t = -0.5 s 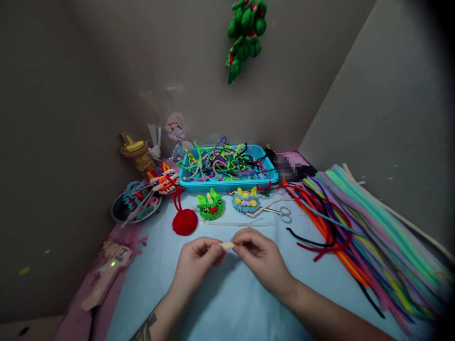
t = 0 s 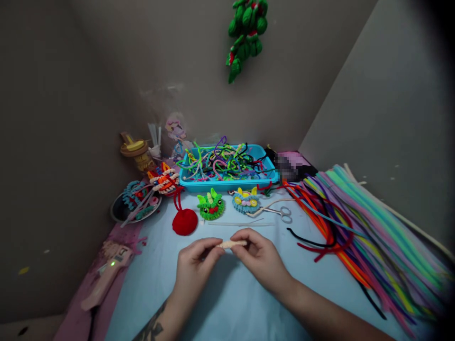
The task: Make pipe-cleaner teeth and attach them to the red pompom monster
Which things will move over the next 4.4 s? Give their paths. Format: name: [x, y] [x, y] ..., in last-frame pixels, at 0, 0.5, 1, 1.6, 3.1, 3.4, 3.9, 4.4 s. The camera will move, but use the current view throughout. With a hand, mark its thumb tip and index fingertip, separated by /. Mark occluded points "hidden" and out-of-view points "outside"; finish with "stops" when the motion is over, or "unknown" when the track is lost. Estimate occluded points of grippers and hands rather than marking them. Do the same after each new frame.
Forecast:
left hand: [221, 248]/[222, 245] [221, 248]/[224, 253] [221, 247]/[223, 250] [217, 245]/[219, 247] [219, 244]/[221, 251] [223, 253]/[230, 250] [221, 246]/[224, 247] [222, 249]/[224, 246]

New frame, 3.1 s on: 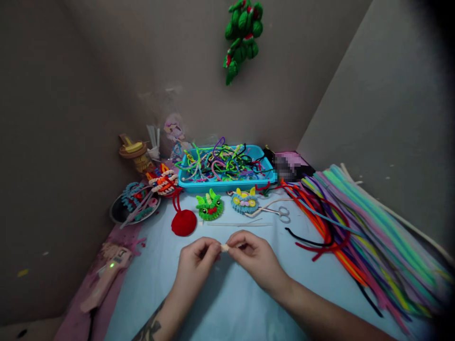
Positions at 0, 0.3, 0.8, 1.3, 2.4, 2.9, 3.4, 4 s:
left hand: [218, 244]/[220, 251] [222, 254]/[229, 250] [220, 246]/[223, 248] [221, 250]/[223, 247] [223, 254]/[226, 248] [221, 249]/[224, 254] stops
right hand: [230, 248]/[231, 248] [228, 247]/[229, 243] [230, 247]/[232, 248] [230, 245]/[229, 239] [228, 247]/[226, 243] [227, 250]/[226, 249] [229, 246]/[230, 242] [229, 249]/[229, 249]

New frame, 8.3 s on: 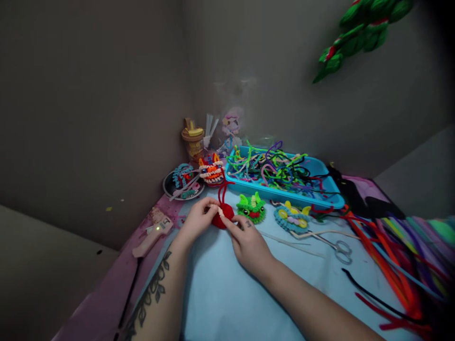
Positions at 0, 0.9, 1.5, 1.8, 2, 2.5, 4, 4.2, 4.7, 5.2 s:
cream twisted pipe-cleaner strip: [220, 211] [217, 211] [218, 211] [218, 211] [219, 211] [221, 211] [234, 222] [234, 221] [215, 208] [207, 204]
left hand: [218, 207]/[220, 207] [209, 211]/[213, 212] [204, 218]/[218, 212] [205, 216]/[217, 213] [206, 215]/[218, 206] [220, 211]/[222, 212] [234, 221]/[237, 225] [234, 221]/[238, 223] [217, 209]/[219, 211] [209, 203]/[212, 208]
right hand: [235, 233]/[221, 217] [234, 233]/[220, 216] [233, 231]/[221, 215] [233, 232]/[221, 214] [233, 232]/[221, 213] [237, 223]/[231, 216] [238, 225]/[234, 227] [238, 223]/[234, 225] [234, 223]/[232, 206] [224, 216]/[219, 200]

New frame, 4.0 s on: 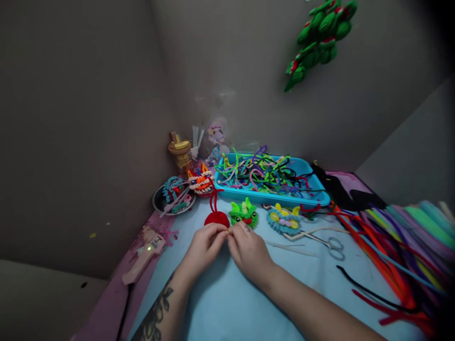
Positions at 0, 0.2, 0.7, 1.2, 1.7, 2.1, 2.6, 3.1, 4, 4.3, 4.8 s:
cream twisted pipe-cleaner strip: [227, 233] [227, 233] [207, 220] [198, 217] [233, 221] [280, 194] [274, 191] stops
red pompom with pipe-cleaner stems: [217, 224] [217, 224] [218, 224] [212, 221] [250, 211] [294, 189] [283, 196] [280, 199] stops
left hand: [226, 233]/[231, 236] [226, 232]/[231, 234] [209, 221]/[211, 223] [200, 216]/[204, 222] [234, 221]/[238, 223] [280, 195]/[284, 198] [271, 195]/[277, 190] [269, 195]/[274, 196] [265, 194]/[276, 191] [269, 192]/[274, 194] [266, 195]/[272, 198]
right hand: [232, 236]/[228, 238] [231, 234]/[228, 237] [228, 234]/[224, 217] [217, 228]/[210, 212] [258, 209]/[254, 196] [301, 193]/[296, 176] [295, 200]/[289, 184] [291, 201]/[286, 187] stops

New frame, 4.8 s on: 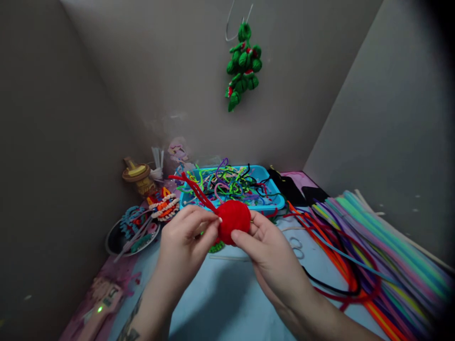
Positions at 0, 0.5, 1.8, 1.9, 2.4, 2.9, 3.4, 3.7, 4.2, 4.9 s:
cream twisted pipe-cleaner strip: [219, 220] [218, 221] [220, 218] [221, 217] [213, 240] [212, 241] [219, 223] [219, 224] [218, 226] [207, 250]
red pompom with pipe-cleaner stems: [233, 223] [235, 217] [236, 215] [237, 215] [239, 212] [237, 212] [236, 213] [234, 214] [233, 215] [233, 218]
left hand: [213, 223]/[218, 226] [215, 223]/[219, 226] [216, 219]/[219, 221] [216, 218]/[220, 219] [224, 218]/[218, 220] [221, 223]/[220, 225] [219, 223]/[219, 226] [219, 224]/[219, 230] stops
right hand: [229, 230]/[230, 215] [229, 230]/[231, 212] [232, 228]/[236, 209] [233, 227]/[237, 208] [233, 229]/[237, 212] [233, 229]/[237, 211] [233, 231]/[235, 215] stops

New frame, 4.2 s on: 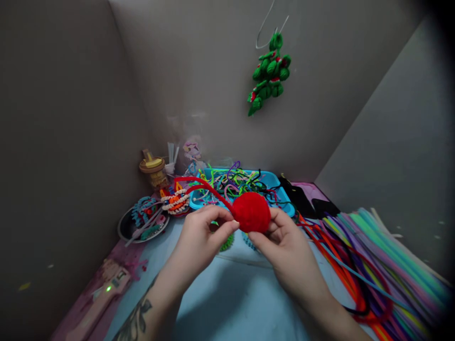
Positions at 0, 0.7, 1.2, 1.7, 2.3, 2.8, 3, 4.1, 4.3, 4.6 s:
cream twisted pipe-cleaner strip: [234, 223] [223, 244] [219, 247] [218, 247] [216, 249] [216, 249] [216, 247] [214, 250] [217, 244] [216, 243]

